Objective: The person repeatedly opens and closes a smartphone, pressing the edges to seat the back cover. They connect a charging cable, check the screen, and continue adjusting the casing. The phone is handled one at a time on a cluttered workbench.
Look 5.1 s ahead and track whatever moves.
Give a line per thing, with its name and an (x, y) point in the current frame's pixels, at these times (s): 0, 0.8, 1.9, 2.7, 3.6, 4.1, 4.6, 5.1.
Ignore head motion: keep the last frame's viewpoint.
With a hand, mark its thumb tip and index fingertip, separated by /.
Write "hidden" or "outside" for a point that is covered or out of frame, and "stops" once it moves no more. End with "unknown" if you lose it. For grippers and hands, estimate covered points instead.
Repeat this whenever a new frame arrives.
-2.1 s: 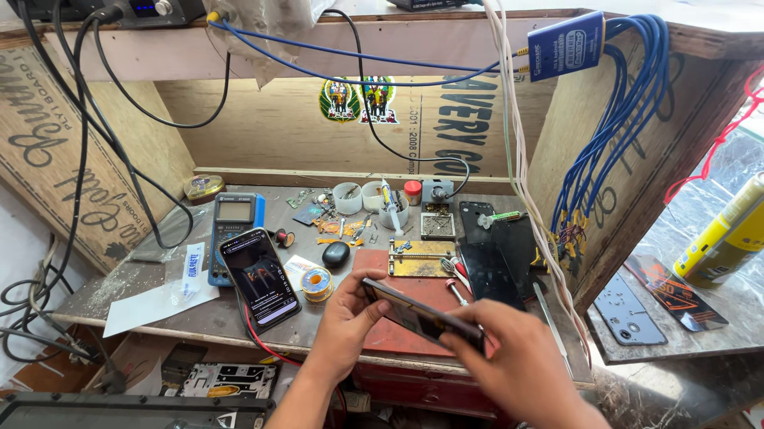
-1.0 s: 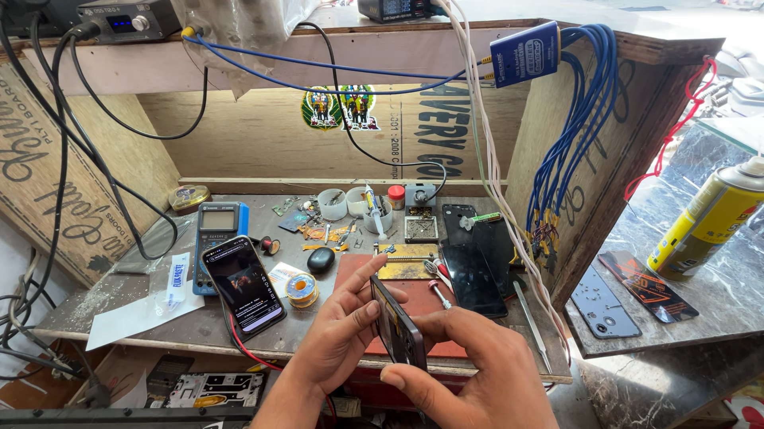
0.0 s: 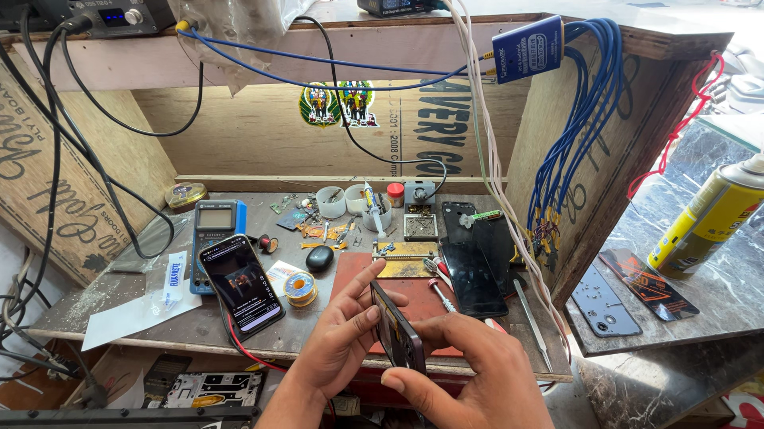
black smartphone without back cover: (398, 329) (405, 321) (391, 339) (395, 344) (414, 335) (398, 326) (404, 329) (396, 330)
left hand: (376, 308)/(383, 264) (370, 315)/(359, 297) (369, 315)/(365, 276) (374, 317)/(368, 278) (430, 341)/(408, 281) (381, 308)/(386, 297) (390, 317)/(391, 297) (381, 317)/(381, 292)
right hand: (391, 385)/(414, 334) (428, 329)/(430, 297) (390, 396)/(409, 344) (394, 409)/(429, 342) (416, 294)/(418, 284) (436, 380)/(434, 354) (413, 361)/(426, 342) (403, 367)/(416, 347)

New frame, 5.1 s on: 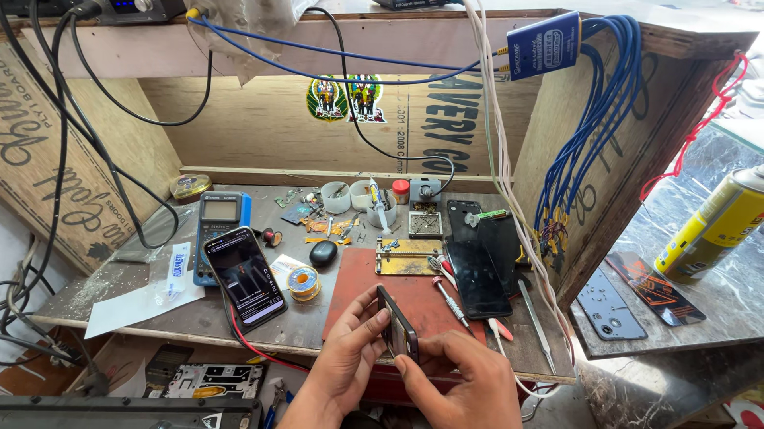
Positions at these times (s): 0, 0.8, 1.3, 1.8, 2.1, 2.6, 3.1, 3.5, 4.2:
black smartphone without back cover: (399, 327) (399, 333) (416, 347) (411, 348) (398, 350) (400, 328) (403, 325) (393, 326) (406, 334)
left hand: (384, 313)/(384, 288) (384, 316)/(379, 284) (350, 313)/(365, 281) (378, 322)/(387, 301) (382, 319)/(358, 290) (358, 281)/(392, 301) (347, 276)/(387, 294) (365, 295)/(359, 266) (383, 305)/(367, 254)
right hand: (405, 364)/(418, 344) (411, 380)/(425, 361) (465, 381)/(445, 359) (434, 376)/(413, 359) (462, 377)/(429, 364) (450, 349)/(415, 337) (454, 345)/(413, 349) (429, 366)/(426, 346) (435, 358)/(451, 314)

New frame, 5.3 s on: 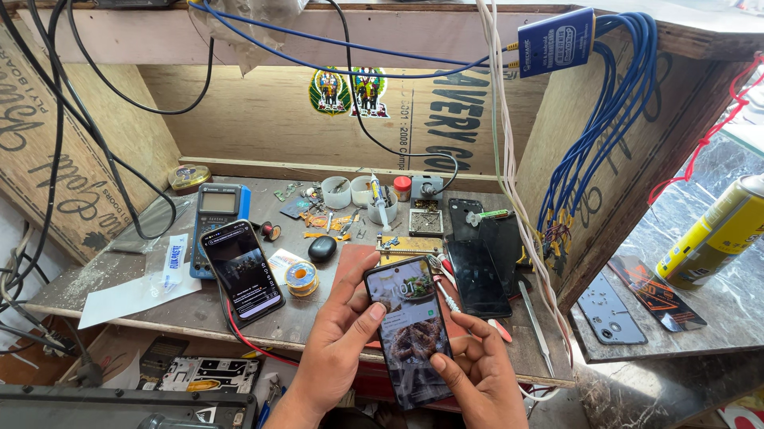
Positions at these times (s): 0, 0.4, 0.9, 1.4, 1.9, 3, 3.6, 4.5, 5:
black smartphone without back cover: (411, 334) (409, 333) (408, 299) (394, 277) (399, 272) (405, 272) stops
left hand: (379, 308)/(379, 258) (379, 306)/(379, 260) (377, 284)/(373, 238) (373, 278)/(372, 247) (384, 281)/(385, 245) (386, 295)/(383, 245) stops
right hand: (438, 355)/(456, 317) (438, 356)/(456, 318) (429, 326)/(445, 295) (412, 301)/(419, 277) (410, 294)/(421, 273) (416, 296)/(428, 275) (420, 320)/(425, 262) (426, 298)/(423, 255) (432, 285)/(425, 262)

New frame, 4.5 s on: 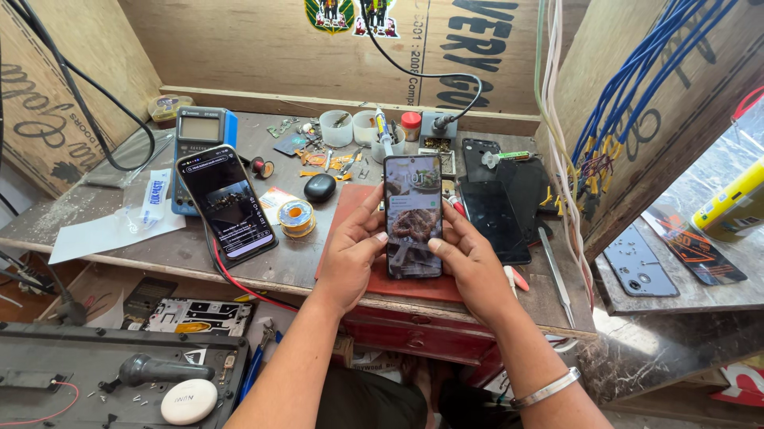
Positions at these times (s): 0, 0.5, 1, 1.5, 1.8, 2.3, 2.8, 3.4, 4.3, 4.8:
black smartphone without back cover: (413, 217) (414, 218) (413, 219) (414, 219) (413, 219) (414, 222) (414, 220) (402, 229) (399, 225) (404, 221)
left hand: (385, 238)/(389, 184) (387, 239)/(387, 187) (387, 239)/(387, 188) (386, 238)/(387, 187) (385, 239)/(386, 188) (386, 243)/(388, 194) (398, 240)/(348, 170) (393, 236)/(381, 186) (388, 222)/(390, 196) (393, 221)/(387, 186)
right hand: (433, 244)/(431, 199) (439, 232)/(433, 207) (432, 235)/(431, 210) (415, 265)/(434, 208) (416, 262)/(435, 210) (422, 262)/(437, 222) (424, 257)/(452, 220) (398, 278)/(415, 235) (387, 248)/(405, 207) (407, 251)/(422, 215)

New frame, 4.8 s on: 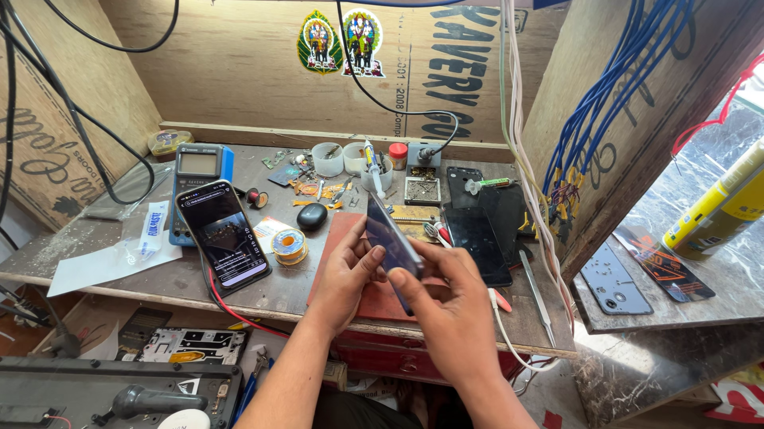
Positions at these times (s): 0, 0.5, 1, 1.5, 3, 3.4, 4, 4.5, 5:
black smartphone without back cover: (393, 247) (400, 265) (385, 269) (388, 268) (393, 273) (419, 294) (436, 296) (411, 312) (390, 296)
left hand: (382, 247)/(377, 213) (367, 255)/(366, 219) (365, 244)/(372, 224) (367, 243)/(375, 226) (370, 248)/(375, 230) (398, 274)/(386, 247) (376, 286)/(349, 270) (379, 316)/(405, 294) (347, 305)/(394, 286)
right hand: (394, 275)/(408, 241) (447, 283)/(432, 275) (402, 317)/(399, 298) (404, 305)/(401, 297) (416, 315)/(412, 308) (454, 345)/(462, 334) (463, 340)/(459, 332) (430, 371)/(411, 373) (456, 396)/(458, 373)

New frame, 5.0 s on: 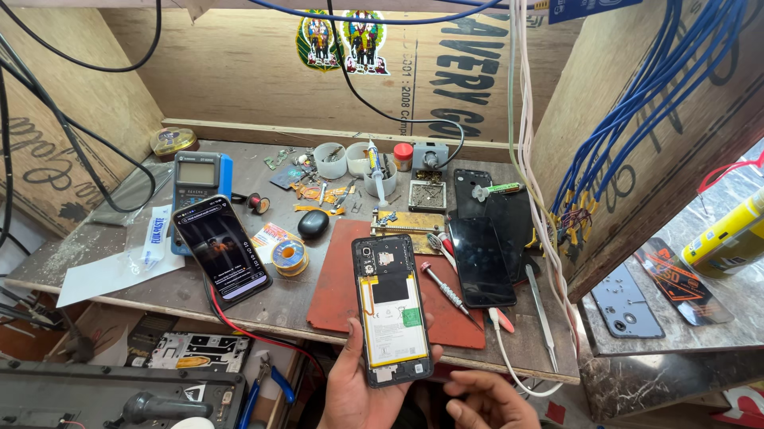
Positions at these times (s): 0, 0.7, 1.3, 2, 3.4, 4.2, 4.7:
black smartphone without back cover: (392, 310) (423, 277) (426, 293) (431, 304) (592, 348) (576, 349) (573, 348)
red cord with ejector pin: (735, 166) (735, 166) (735, 166) (735, 166) (740, 135) (736, 164) (735, 161)
left hand: (347, 320)/(396, 297) (414, 305)/(391, 279) (376, 268)/(376, 260) (381, 275)/(381, 266) (647, 236)/(631, 228) (616, 301)/(608, 288) (618, 299)/(609, 286)
right hand: (458, 401)/(461, 377) (437, 325)/(448, 276) (418, 333)/(425, 281) (410, 351)/(447, 290) (561, 388)/(606, 349) (556, 379)/(585, 339) (554, 381)/(583, 341)

